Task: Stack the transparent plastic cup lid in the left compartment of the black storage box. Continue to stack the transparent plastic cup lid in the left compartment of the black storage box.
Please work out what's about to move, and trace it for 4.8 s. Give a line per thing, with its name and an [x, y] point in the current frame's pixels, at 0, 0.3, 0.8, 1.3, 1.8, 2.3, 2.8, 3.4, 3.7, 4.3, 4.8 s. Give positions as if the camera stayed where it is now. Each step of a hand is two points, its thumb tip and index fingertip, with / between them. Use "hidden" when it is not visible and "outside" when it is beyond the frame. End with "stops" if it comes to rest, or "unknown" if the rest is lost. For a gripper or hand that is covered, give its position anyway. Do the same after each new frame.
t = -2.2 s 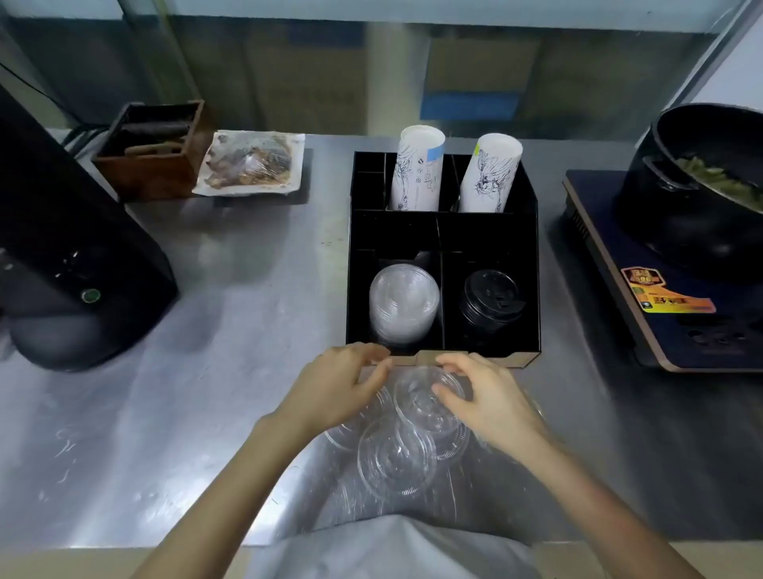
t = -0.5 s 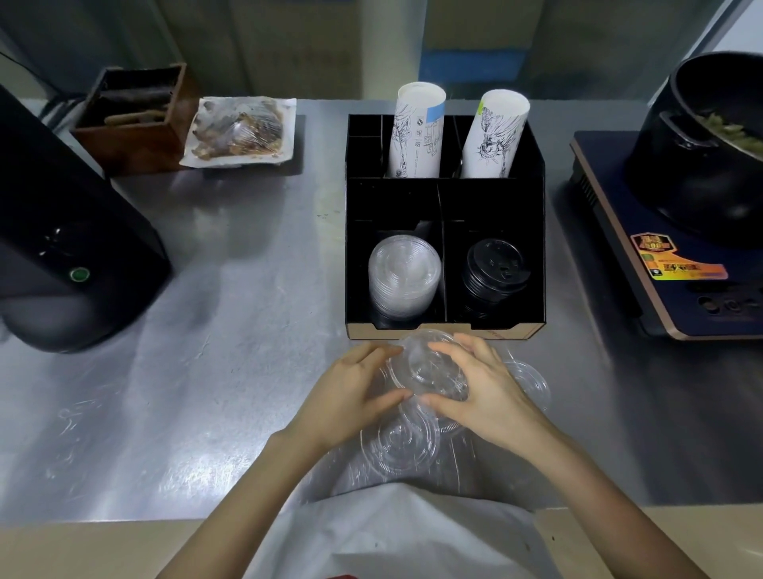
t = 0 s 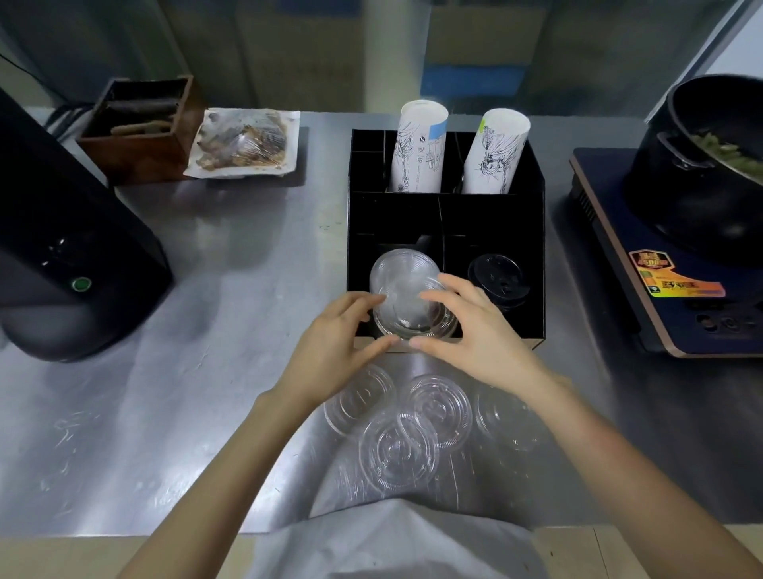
transparent plastic cup lid: [415, 310] [411, 277] [404, 276] [402, 275] [405, 277] [405, 277] [405, 277] [405, 277] [405, 277] [405, 277] hidden
transparent plastic cup lid: [398, 451] [398, 451] [398, 451] [398, 451] [398, 451] [398, 451] [396, 447] [391, 440] [381, 422] [398, 351] [405, 275]
left hand: [398, 337]/[387, 295] [393, 302]/[381, 265] [384, 302]/[376, 269] [385, 299]/[377, 265] [356, 331]/[353, 299] [361, 411]/[353, 370] [383, 435]/[376, 398] [366, 412]/[368, 401] [355, 398]/[358, 392] [370, 322]/[371, 310] [401, 288]/[386, 242]
right hand: [408, 341]/[415, 289] [405, 305]/[411, 259] [400, 306]/[404, 267] [402, 305]/[406, 264] [387, 338]/[381, 298] [377, 420]/[372, 374] [382, 428]/[379, 394] [395, 411]/[389, 397] [406, 404]/[399, 387] [425, 329]/[423, 313] [435, 259]/[427, 249]

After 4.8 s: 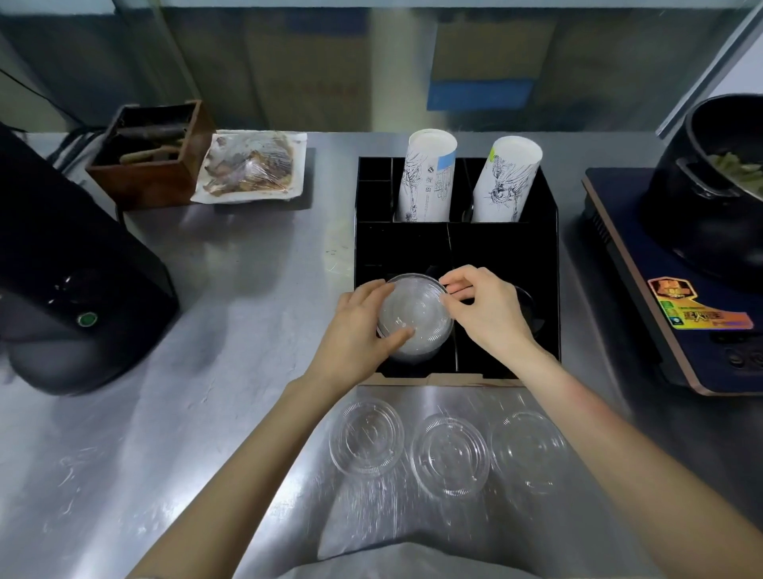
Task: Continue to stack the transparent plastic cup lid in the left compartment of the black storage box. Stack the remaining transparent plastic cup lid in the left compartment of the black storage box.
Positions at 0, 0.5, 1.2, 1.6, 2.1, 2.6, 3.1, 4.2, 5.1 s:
transparent plastic cup lid: [367, 437] [367, 437] [367, 437] [367, 437] [367, 437] [371, 437] [374, 432] [417, 317] [416, 309]
left hand: [410, 325]/[394, 276] [417, 337]/[394, 279] [414, 339]/[393, 283] [390, 353]/[372, 300] [364, 430]/[345, 376] [369, 472]/[346, 403] [371, 465]/[348, 398] [405, 348]/[389, 312] [408, 336]/[392, 296]
right hand: [445, 293]/[437, 283] [440, 297]/[433, 280] [440, 298]/[433, 285] [418, 329]/[407, 308] [381, 421]/[370, 387] [380, 465]/[369, 402] [389, 462]/[379, 401] [433, 348]/[426, 299] [428, 338]/[425, 293]

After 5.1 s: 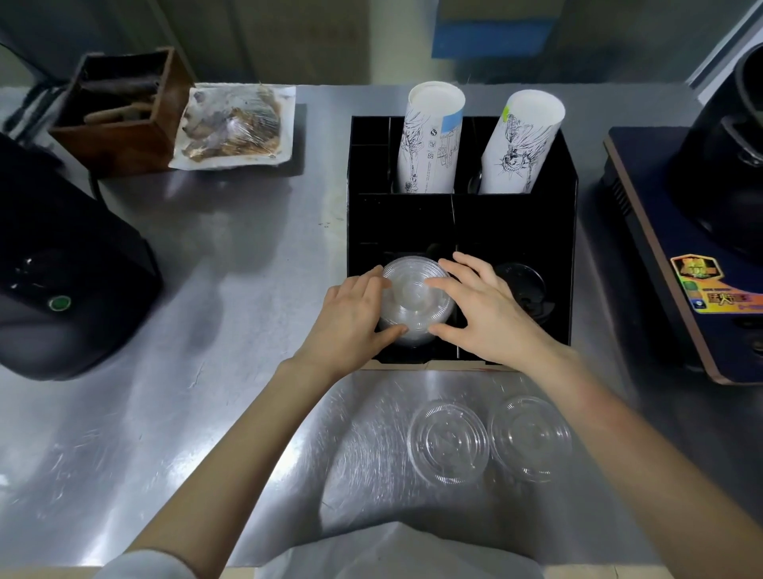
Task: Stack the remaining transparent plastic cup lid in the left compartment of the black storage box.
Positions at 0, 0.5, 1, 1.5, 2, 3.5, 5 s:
transparent plastic cup lid: [448, 443] [448, 443] [448, 443] [448, 443] [449, 445] [423, 349] [416, 292]
left hand: [406, 322]/[389, 278] [404, 323]/[389, 266] [401, 332]/[393, 276] [417, 410]/[418, 353] [433, 476]/[431, 398] [407, 397]/[407, 333] [401, 328]/[396, 278]
right hand: [428, 324]/[425, 275] [427, 325]/[424, 266] [436, 337]/[432, 276] [442, 412]/[440, 345] [448, 490]/[446, 414] [432, 399]/[428, 336] [418, 330]/[421, 284]

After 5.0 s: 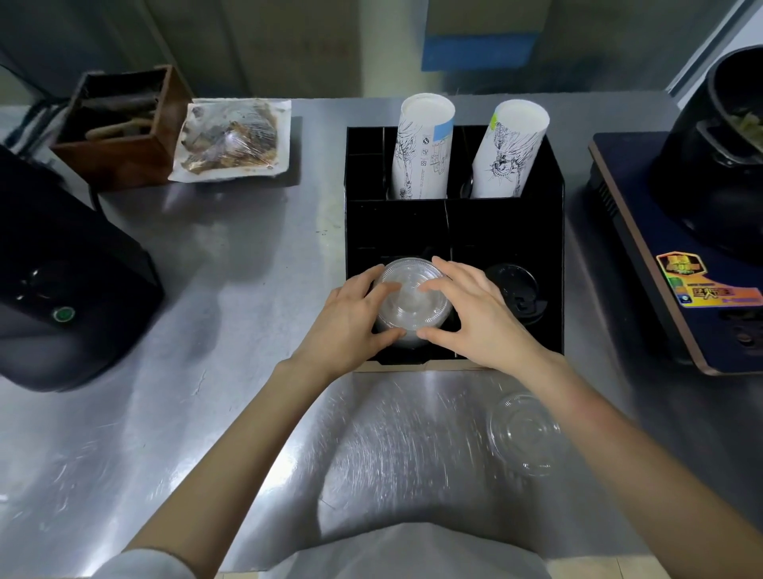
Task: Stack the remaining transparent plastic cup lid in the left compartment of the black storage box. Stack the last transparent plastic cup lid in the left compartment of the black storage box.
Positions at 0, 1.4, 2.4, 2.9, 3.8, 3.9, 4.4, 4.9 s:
transparent plastic cup lid: [527, 433] [527, 433] [531, 436] [516, 419] [427, 328] [420, 315] [412, 287] [412, 290]
left hand: [400, 329]/[394, 281] [477, 391]/[491, 360] [505, 453]/[507, 400] [484, 409]/[491, 381] [380, 322]/[395, 297] [375, 313]/[390, 287] [377, 299]/[387, 271] [387, 309]/[384, 277]
right hand: [417, 330]/[418, 286] [528, 396]/[531, 353] [524, 475]/[544, 415] [512, 462]/[533, 394] [436, 368]/[444, 297] [431, 356]/[436, 285] [425, 322]/[427, 263] [423, 323]/[427, 268]

